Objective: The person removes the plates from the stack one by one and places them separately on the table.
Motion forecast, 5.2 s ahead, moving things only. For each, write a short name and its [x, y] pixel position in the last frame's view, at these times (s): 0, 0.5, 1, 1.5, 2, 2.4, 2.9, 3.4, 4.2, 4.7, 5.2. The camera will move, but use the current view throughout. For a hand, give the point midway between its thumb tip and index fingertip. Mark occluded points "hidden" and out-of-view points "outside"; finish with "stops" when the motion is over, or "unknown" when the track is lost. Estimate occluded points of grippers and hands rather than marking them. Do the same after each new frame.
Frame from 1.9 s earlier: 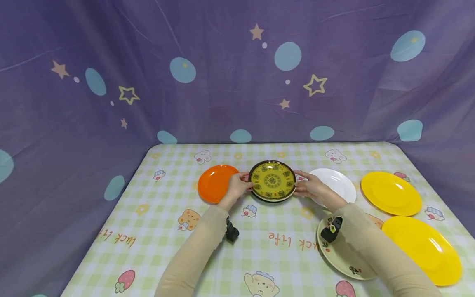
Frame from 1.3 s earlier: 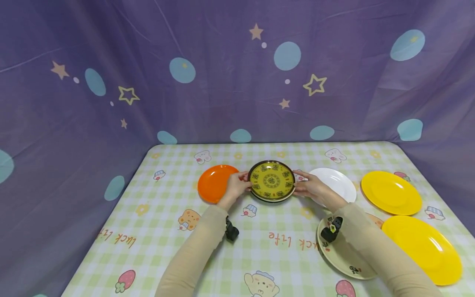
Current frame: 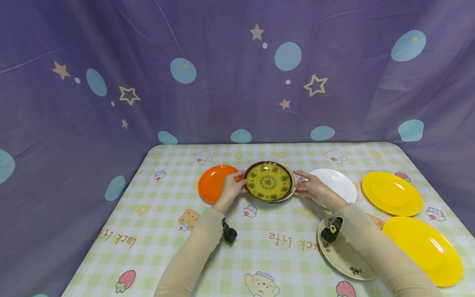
yellow patterned plate with brown rim: [268, 181] [266, 180] [262, 178] [253, 177] [244, 177] [234, 176] [218, 176] [206, 176] [183, 179] [174, 182] [172, 185]
left hand: [242, 175] [239, 174] [235, 173] [226, 173] [217, 175] [207, 175] [191, 176] [178, 178] [155, 185] [146, 190] [144, 192]

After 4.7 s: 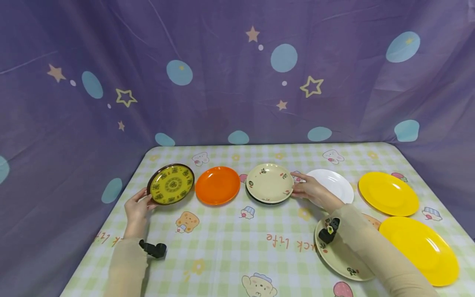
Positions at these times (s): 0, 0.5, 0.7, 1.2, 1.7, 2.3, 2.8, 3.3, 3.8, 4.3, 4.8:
left hand: [143, 192] [141, 195] [141, 195] [142, 196] [143, 197] [142, 197] [143, 190] [164, 180] [189, 177] [211, 175] [228, 175]

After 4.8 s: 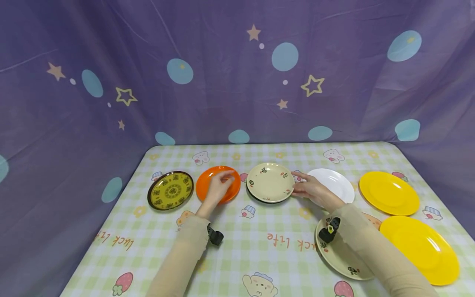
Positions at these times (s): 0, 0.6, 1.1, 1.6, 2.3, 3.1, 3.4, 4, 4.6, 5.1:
cream plate with small prints: [270, 181] [270, 181] [270, 181] [270, 182] [270, 182] [268, 183] [267, 183] [267, 184] [265, 185] [262, 187]
left hand: [228, 175] [239, 176] [243, 179] [245, 180] [244, 181] [242, 180] [241, 180] [241, 180] [239, 179] [235, 181]

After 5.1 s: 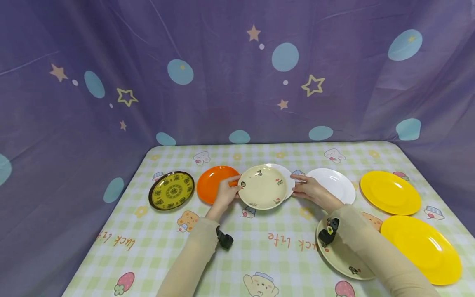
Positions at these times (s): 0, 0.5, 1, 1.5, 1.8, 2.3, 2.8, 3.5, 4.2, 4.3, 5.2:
cream plate with small prints: [263, 187] [258, 190] [249, 192] [241, 194] [236, 196] [225, 199] [213, 206] [198, 215] [183, 224] [182, 226] [162, 237]
left hand: [236, 181] [232, 183] [223, 184] [214, 186] [209, 188] [197, 191] [186, 197] [171, 204] [157, 214] [155, 215] [137, 225]

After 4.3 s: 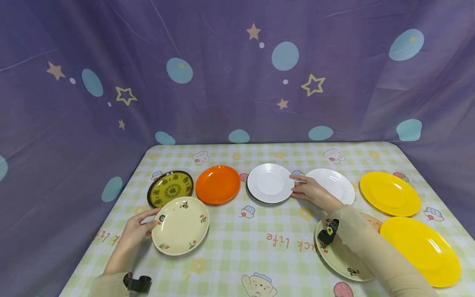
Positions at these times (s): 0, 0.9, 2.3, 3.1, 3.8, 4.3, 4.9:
cream plate with small prints: [180, 226] [160, 237] [147, 241] stops
left hand: [153, 214] [135, 225] [123, 233] [125, 232] [139, 208] [180, 194] [216, 187]

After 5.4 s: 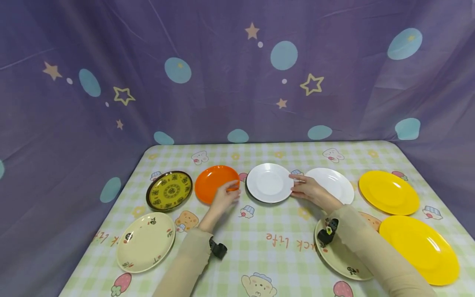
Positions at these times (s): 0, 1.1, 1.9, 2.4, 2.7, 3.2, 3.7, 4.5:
left hand: [233, 186] [244, 181] stops

